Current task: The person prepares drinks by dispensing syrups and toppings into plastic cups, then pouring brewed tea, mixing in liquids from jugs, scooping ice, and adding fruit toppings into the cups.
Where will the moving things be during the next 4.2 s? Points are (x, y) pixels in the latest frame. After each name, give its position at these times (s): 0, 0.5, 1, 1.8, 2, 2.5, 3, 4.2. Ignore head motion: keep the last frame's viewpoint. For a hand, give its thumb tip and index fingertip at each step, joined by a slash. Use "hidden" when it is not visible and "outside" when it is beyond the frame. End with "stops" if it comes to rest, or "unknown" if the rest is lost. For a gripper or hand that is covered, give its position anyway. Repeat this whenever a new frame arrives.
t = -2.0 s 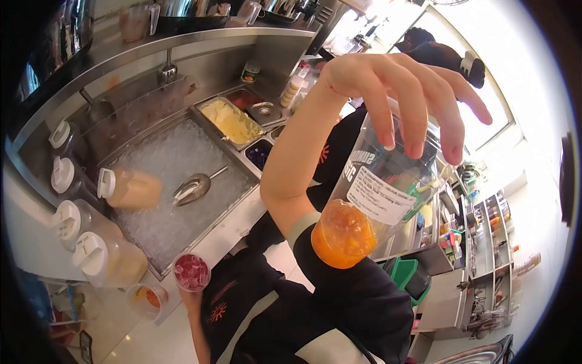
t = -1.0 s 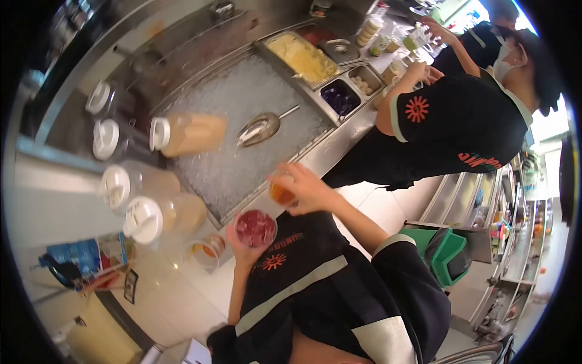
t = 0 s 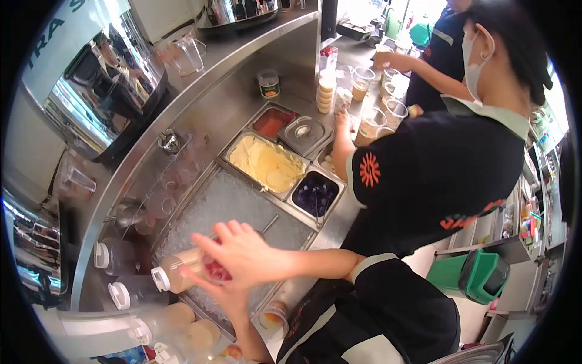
clear labeled cup with orange syrup: (274, 319) (274, 319) (273, 321) (273, 322) (277, 324) (269, 305) (183, 345) outside
clear cup of red iced drink: (218, 268) (274, 101) (301, 90) (303, 88) (300, 100) stops
metal ice scoop: (249, 247) (249, 247) (249, 247) (249, 247) (249, 247) (249, 247) (247, 248) (252, 268)
left hand: (245, 269)/(183, 267) (251, 282)/(239, 273) (257, 264)/(249, 258) (255, 302)/(247, 293) (262, 326)/(253, 316) (276, 317)/(247, 304) outside/(148, 344) outside
right hand: (219, 275)/(199, 230) (270, 99)/(282, 75) (294, 86)/(311, 68) (296, 101)/(306, 92) (284, 160)/(277, 159) (255, 222)/(251, 224) (259, 243)/(264, 226) (258, 255)/(263, 251)

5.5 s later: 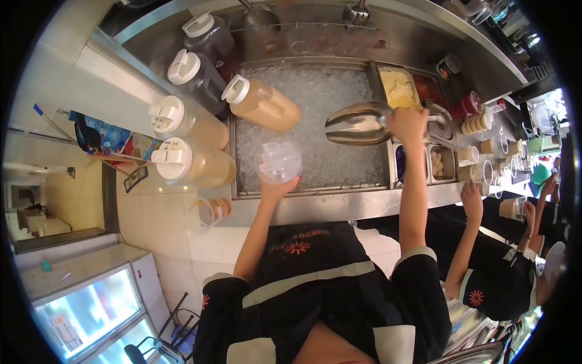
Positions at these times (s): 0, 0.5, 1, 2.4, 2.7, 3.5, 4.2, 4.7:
clear labeled cup with orange syrup: (279, 164) (272, 220) (301, 179) (257, 220) (257, 221) (258, 219) (261, 222) (256, 219)
metal ice scoop: (359, 125) (311, 172) (350, 142) (314, 164) stops
milk tea jug with white lid: (262, 104) (262, 104) (262, 104) (262, 104) (250, 105) (257, 109) (269, 136) (268, 141)
left hand: (297, 181)/(278, 156) (284, 231)/(267, 203) (307, 196)/(286, 163) (269, 236)/(247, 204) (265, 239)/(248, 203) (264, 234)/(248, 206) (267, 239)/(251, 210) (271, 233)/(240, 208)
right hand: (389, 118)/(395, 121) (329, 171)/(333, 170) (386, 124)/(395, 131) (280, 134)/(282, 129) (230, 86)/(234, 75) (245, 99)/(246, 85) (270, 149)/(272, 131) (272, 166)/(266, 156)

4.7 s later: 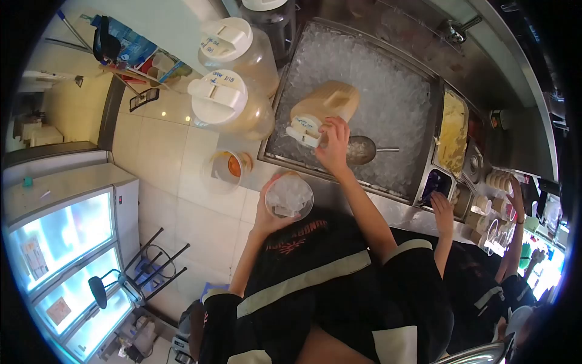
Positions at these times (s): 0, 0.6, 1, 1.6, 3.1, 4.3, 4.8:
milk tea jug with white lid: (323, 112) (326, 111) (380, 144) (421, 230) (402, 229) (424, 241) (420, 234)
small clear measuring cup: hidden hidden hidden hidden hidden (352, 7) (409, 142)
left hand: (300, 216)/(274, 178) (297, 216)/(274, 178) (292, 212)/(286, 177) (289, 202)/(288, 179) (411, 199)/(413, 200) outside (412, 127)/(401, 128)
right hand: (321, 142)/(322, 130) (323, 142)/(321, 132) (397, 154)/(404, 152) (437, 255)/(440, 255) (442, 230)/(431, 219) (451, 252)/(452, 258) (435, 278)/(462, 267)

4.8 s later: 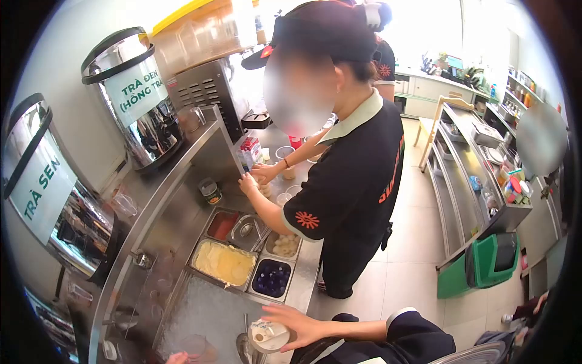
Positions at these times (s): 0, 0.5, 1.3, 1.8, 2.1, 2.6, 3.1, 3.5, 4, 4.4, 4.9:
milk tea jug with white lid: (269, 337) (277, 350) outside outside outside outside outside outside outside outside outside
small clear measuring cup: (198, 349) outside outside outside outside outside outside outside outside outside outside

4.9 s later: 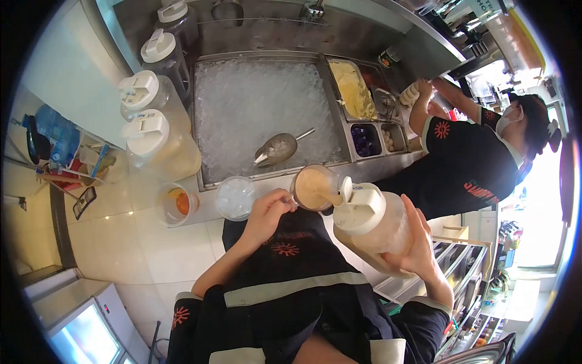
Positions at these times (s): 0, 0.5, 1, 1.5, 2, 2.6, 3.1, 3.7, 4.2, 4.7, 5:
milk tea jug with white lid: (373, 223) (371, 226) (334, 194) (320, 188) (323, 188) (321, 188) (297, 160) (231, 121) stops
small clear measuring cup: (315, 187) (314, 190) (252, 171) (208, 226) (220, 222) (223, 216) (221, 212) (214, 222) (241, 83) (220, 42) (229, 37)
left hand: (286, 205)/(291, 207) (284, 209)/(290, 210) (221, 202)/(234, 194) (196, 254)/(203, 254) (210, 241)/(214, 245) (224, 222)/(219, 224) (249, 201)/(235, 204) (210, 247)/(211, 245) (239, 176)/(211, 153) (230, 228)/(211, 226) (239, 201)/(217, 190)
right hand: (388, 254)/(406, 195) (386, 260)/(406, 201) (343, 220)/(379, 179) (330, 206)/(353, 162) (355, 192)/(355, 169) (345, 188)/(332, 172) (308, 150)/(304, 129) (228, 124)/(216, 92) (266, 77)/(250, 44) (220, 31)/(237, 19) (239, 50)/(248, 36)

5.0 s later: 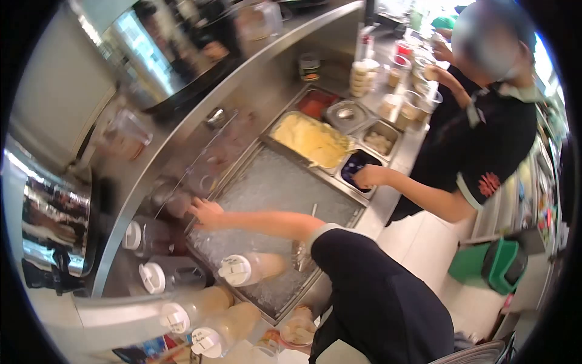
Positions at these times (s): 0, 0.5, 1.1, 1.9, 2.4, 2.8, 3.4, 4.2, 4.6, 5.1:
clear labeled cup with orange syrup: (297, 329) (303, 326) (345, 235) (370, 72) (376, 83) (378, 112) stops
metal ice scoop: (301, 254) (301, 254) (301, 254) (301, 254) (301, 254) (301, 254) (301, 254) (307, 248) (304, 234) (303, 240)
clear labeled cup with orange syrup: (267, 344) (267, 344) (267, 344) (267, 344) (267, 344) (267, 344) (267, 344) (268, 346) (279, 332) (286, 334)
left hand: (301, 326)/(281, 328) (301, 312)/(272, 306) (336, 267)/(285, 256) (330, 260)/(321, 256) (332, 257)/(325, 253) (338, 274)/(329, 270) (275, 354)/outside outside/(239, 362) (271, 347)/(249, 341) (288, 344)/(258, 342)
right hand: (200, 228)/(193, 208) (327, 311)/(316, 291) (332, 237)/(319, 183) (361, 75)/(368, 56) (371, 85)/(381, 66) (360, 82)/(368, 66) (305, 222)/(298, 218) (313, 228)/(315, 221) (311, 215)/(313, 212) (310, 224)/(312, 219)

